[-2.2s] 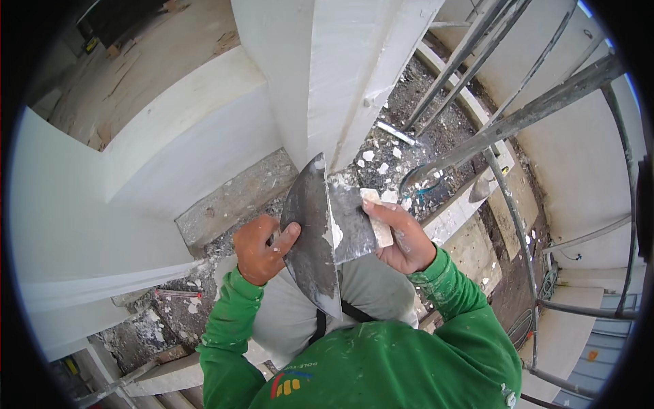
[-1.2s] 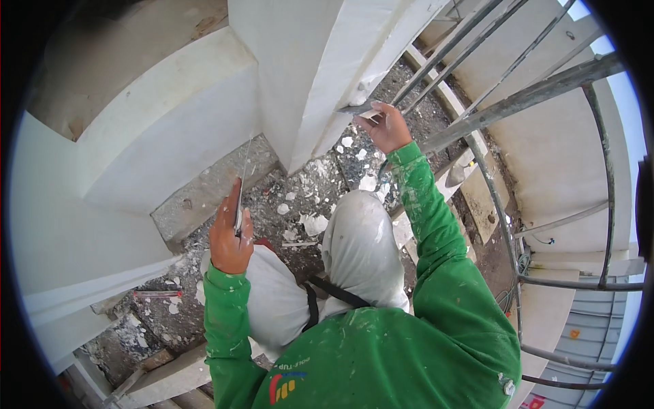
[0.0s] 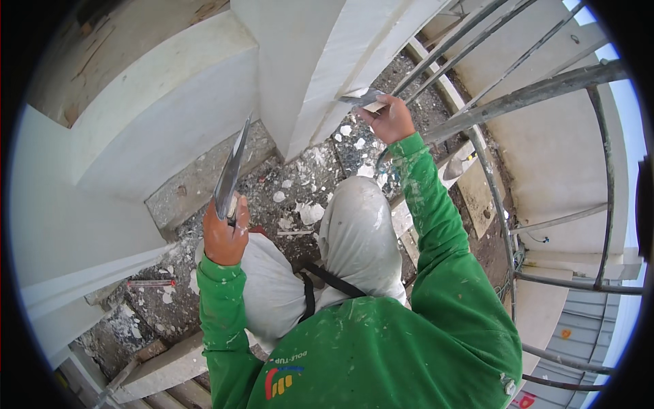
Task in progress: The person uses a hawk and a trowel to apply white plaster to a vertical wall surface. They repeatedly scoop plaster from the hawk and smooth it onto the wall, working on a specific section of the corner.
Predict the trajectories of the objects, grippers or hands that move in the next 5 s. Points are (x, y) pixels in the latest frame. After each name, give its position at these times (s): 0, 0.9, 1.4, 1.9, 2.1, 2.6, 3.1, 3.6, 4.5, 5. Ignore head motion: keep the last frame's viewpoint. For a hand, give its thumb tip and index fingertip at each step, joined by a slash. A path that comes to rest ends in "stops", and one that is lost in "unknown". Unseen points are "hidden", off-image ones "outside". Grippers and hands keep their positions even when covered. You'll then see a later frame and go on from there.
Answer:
wide curved metal putty knife: (232, 172) (313, 182) (327, 192) (265, 201) (250, 234) (217, 226) (213, 234) (303, 207) (254, 182) (263, 181)
small rectangular scraper with wooden grip: (365, 99) (436, 131) (372, 188) (406, 81) (387, 73) (365, 99) (365, 87) (405, 144) (359, 105) (415, 41)
left hand: (242, 202)/(235, 194) (269, 225)/(303, 215) (281, 195)/(315, 172) (241, 225)/(249, 191) (236, 256)/(235, 228) (228, 254)/(220, 240) (224, 257)/(217, 242) (287, 254)/(298, 218) (256, 235)/(259, 202) (258, 236)/(264, 200)
right hand: (380, 96)/(369, 92) (439, 175)/(430, 156) (383, 173)/(367, 162) (405, 97)/(410, 75) (390, 99)/(393, 68) (373, 116)/(369, 94) (365, 104)/(361, 86) (393, 167)/(401, 139) (373, 104)/(363, 98) (435, 34)/(417, 30)

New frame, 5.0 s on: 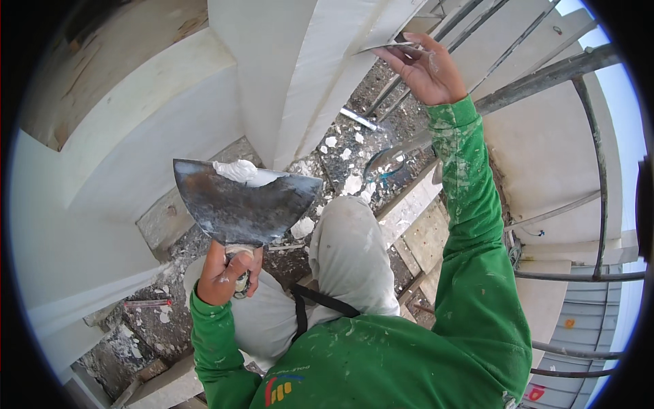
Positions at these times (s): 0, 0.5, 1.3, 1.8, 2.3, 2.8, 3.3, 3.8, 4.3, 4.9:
wide curved metal putty knife: (243, 201) (287, 218) (246, 186) (222, 191) (229, 184) (216, 193) (219, 186) (263, 222) (191, 226) (192, 229)
small rectangular scraper with wooden grip: (390, 47) (313, 195) (372, 127) (346, 113) (397, 64) (339, 118) (405, 28) (311, 182) (321, 164) (318, 145)
left hand: (242, 257)/(246, 220) (244, 255)/(274, 229) (235, 213)/(245, 178) (233, 222)/(224, 204) (237, 215)/(231, 206) (229, 222)/(223, 213) (241, 223)/(239, 213) (234, 259)/(256, 227) (211, 271)/(208, 252) (213, 274)/(211, 268)
right hand: (411, 38)/(392, 36) (338, 208)/(320, 177) (387, 131)/(376, 126) (356, 112)/(349, 107) (412, 73)/(400, 62) (354, 117)/(345, 110) (435, 28)/(416, 20) (342, 197)/(329, 166) (330, 159)/(326, 157) (323, 141)/(319, 137)

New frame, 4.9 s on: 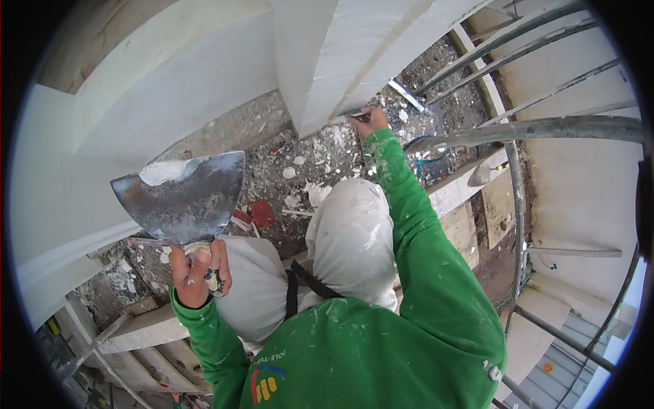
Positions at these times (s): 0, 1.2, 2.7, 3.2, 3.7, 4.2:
wide curved metal putty knife: (184, 197) (288, 214) (185, 183) (223, 185) (187, 201) (171, 190)
small rectangular scraper with wooden grip: (356, 113) (337, 218) (402, 81) (528, 50) (409, 140) (359, 123)
left hand: (200, 250)/(199, 243) (221, 248)/(262, 226) (190, 241)/(196, 204) (211, 244)/(235, 208) (182, 256)/(194, 205) (185, 238)/(191, 233)
right hand: (362, 111)/(359, 105) (352, 245)/(331, 211) (417, 76)/(407, 71) (558, 90)/(544, 71) (414, 177)/(412, 151) (368, 125)/(366, 122)

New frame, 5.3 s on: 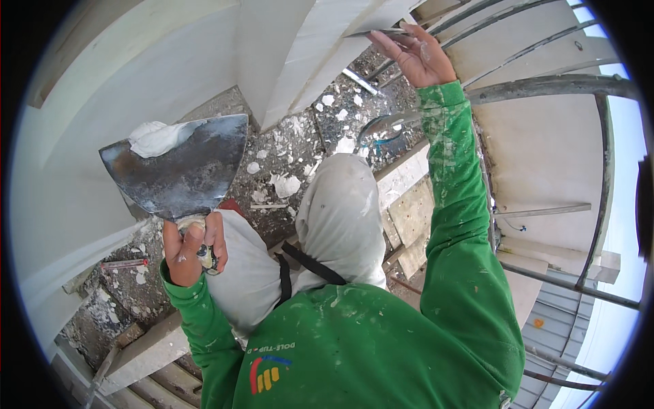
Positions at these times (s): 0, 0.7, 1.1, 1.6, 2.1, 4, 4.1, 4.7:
wide curved metal putty knife: (180, 167) (262, 194) (185, 137) (160, 179) (163, 174) (318, 179) (313, 180) (153, 159)
small rectangular scraper with wooden grip: (380, 34) (313, 189) (380, 104) (318, 118) (316, 99) (383, 141) (367, 144) (374, 83)
left hand: (191, 225)/(195, 204) (221, 238)/(247, 202) (194, 198)/(189, 165) (187, 226)/(183, 223) (194, 226)/(188, 221) (271, 234)/(293, 191) (264, 235)/(288, 191) (176, 216)/(166, 183)
right hand: (407, 26)/(388, 25) (336, 199)/(327, 154) (381, 114)/(379, 116) (322, 111)/(325, 111) (318, 95)/(318, 96) (413, 168)/(417, 154) (398, 160)/(394, 145) (379, 85)/(384, 86)

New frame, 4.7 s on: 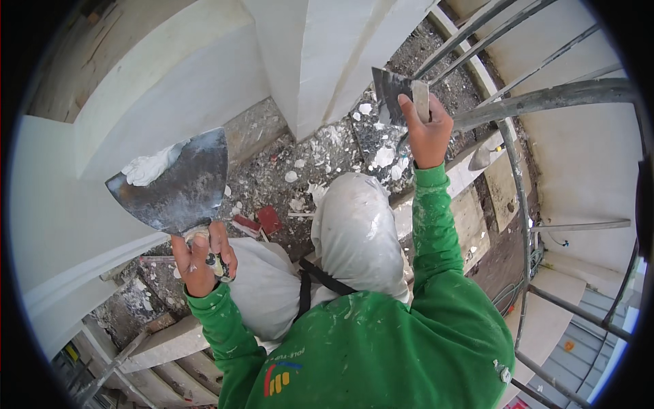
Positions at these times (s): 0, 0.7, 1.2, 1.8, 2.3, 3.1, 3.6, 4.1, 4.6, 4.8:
wide curved metal putty knife: (176, 184) (182, 181) (194, 184) (245, 244) (224, 248) (226, 230) (290, 238) (261, 225) (261, 228) (258, 203)
small rectangular scraper with wooden grip: (400, 97) (416, 41) (381, 85) (372, 141) (377, 80) (355, 112) (364, 118) (384, 131) (344, 166) (421, 122)
left hand: (197, 235)/(189, 205) (201, 235)/(197, 211) (207, 238)/(207, 201) (237, 291)/(251, 241) (233, 292)/(233, 238) (236, 282)/(239, 232) (255, 283)/(290, 250) (254, 279)/(260, 234) (244, 286)/(258, 247) (238, 273)/(264, 236)
right hand: (404, 99)/(411, 99) (422, 37)/(433, 31) (389, 87)/(393, 77) (379, 150)/(371, 137) (383, 77)/(390, 74) (361, 116)/(364, 110) (346, 248)/(336, 243) (419, 111)/(404, 96) (354, 135)/(343, 124) (435, 166)/(441, 140)

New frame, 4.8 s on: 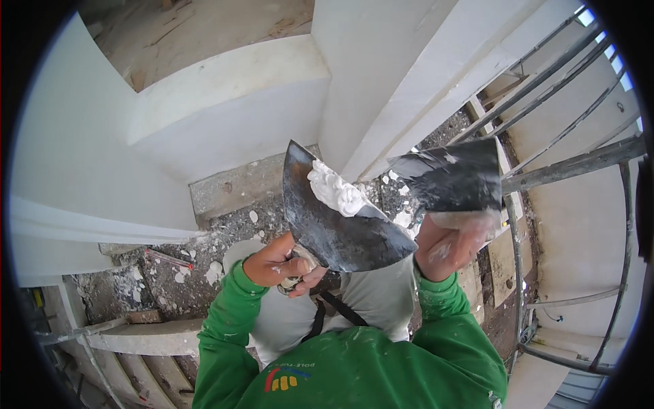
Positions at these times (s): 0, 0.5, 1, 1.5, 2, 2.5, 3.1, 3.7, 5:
wide curved metal putty knife: (335, 217) (272, 204) (247, 204) (249, 206) (250, 207) (250, 209) (280, 230) (304, 286) (270, 256)
small rectangular scraper with wooden grip: (455, 184) (424, 188) (392, 168) (385, 173) (372, 183) (369, 186) (382, 196) (403, 218) (397, 201)
left hand: (303, 266)/(329, 244) (263, 252)/(276, 222) (256, 250)/(254, 226) (259, 251)/(255, 227) (260, 252)/(256, 228) (261, 254)/(257, 232) (284, 271)/(285, 243) (279, 311)/(306, 284) (272, 291)/(279, 263)
right hand: (459, 211)/(465, 197) (427, 195)/(427, 197) (396, 167)/(401, 164) (387, 173)/(392, 173) (374, 184)/(378, 182) (370, 186)/(374, 185) (384, 194)/(383, 189) (415, 239)/(412, 229) (400, 201)/(402, 195)

